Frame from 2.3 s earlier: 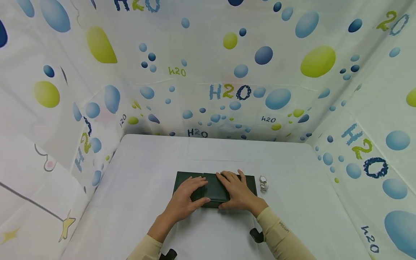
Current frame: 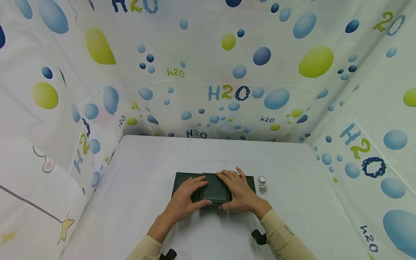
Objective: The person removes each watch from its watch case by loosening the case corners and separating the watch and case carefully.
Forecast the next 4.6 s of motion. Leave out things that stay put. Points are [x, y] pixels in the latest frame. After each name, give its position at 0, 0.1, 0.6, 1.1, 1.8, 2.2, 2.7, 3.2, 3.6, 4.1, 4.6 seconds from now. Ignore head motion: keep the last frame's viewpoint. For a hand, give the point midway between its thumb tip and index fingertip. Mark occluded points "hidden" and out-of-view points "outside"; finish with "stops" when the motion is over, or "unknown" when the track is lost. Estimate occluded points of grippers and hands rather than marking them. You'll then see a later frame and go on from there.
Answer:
green hinged watch case: [215, 191] [215, 191] [215, 191] [215, 192] [217, 191] [218, 191] [217, 190] [216, 187] [215, 184] [212, 180] [210, 175]
left hand: [204, 192] [205, 193] [206, 193] [209, 193] [204, 191] [203, 189] [202, 188] [200, 186] [199, 183] [196, 180] [194, 175]
right hand: [212, 189] [212, 189] [212, 189] [212, 190] [216, 189] [217, 189] [217, 187] [219, 184] [220, 184] [218, 186] [213, 187]

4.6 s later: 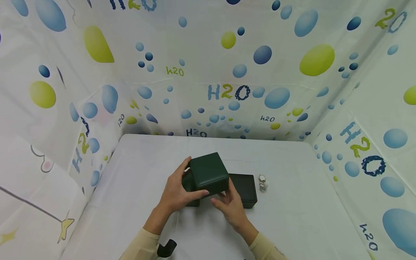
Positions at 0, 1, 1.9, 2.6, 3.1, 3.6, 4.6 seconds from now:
left hand: [194, 175] [198, 172] [196, 172] [196, 171] [198, 170] [198, 170] [197, 166]
right hand: [213, 186] [213, 179] [217, 178] [216, 180] [217, 182] stops

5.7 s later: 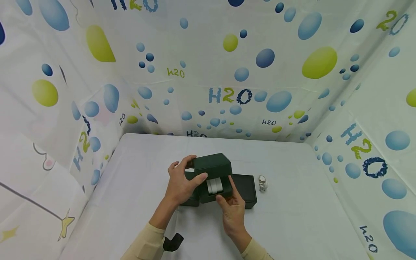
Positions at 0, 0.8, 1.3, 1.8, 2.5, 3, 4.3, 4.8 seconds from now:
green hinged watch case: [213, 178] [213, 178] [210, 178] [209, 178] [209, 178] [207, 178] [196, 178] [191, 178]
white-strap watch on cushion: [214, 186] [213, 186] [210, 186] [209, 186] [210, 187] [207, 187] [196, 188] [191, 189]
left hand: [196, 165] [195, 164] [192, 162] [190, 161] [191, 161] [187, 160] [177, 161] [172, 161]
right hand: [219, 185] [218, 187] [216, 190] [216, 191] [216, 192] [213, 192] [201, 193] [197, 193]

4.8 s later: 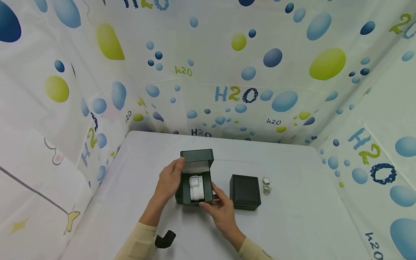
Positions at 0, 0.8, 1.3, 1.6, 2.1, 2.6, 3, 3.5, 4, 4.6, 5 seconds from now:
left hand: [178, 159] [173, 160] [173, 158] [173, 159] [173, 159] [173, 157] [174, 157] [170, 162] [175, 175] [184, 184] [186, 185]
right hand: [202, 193] [197, 192] [197, 192] [198, 192] [200, 186] [193, 183] [190, 182] [189, 183] stops

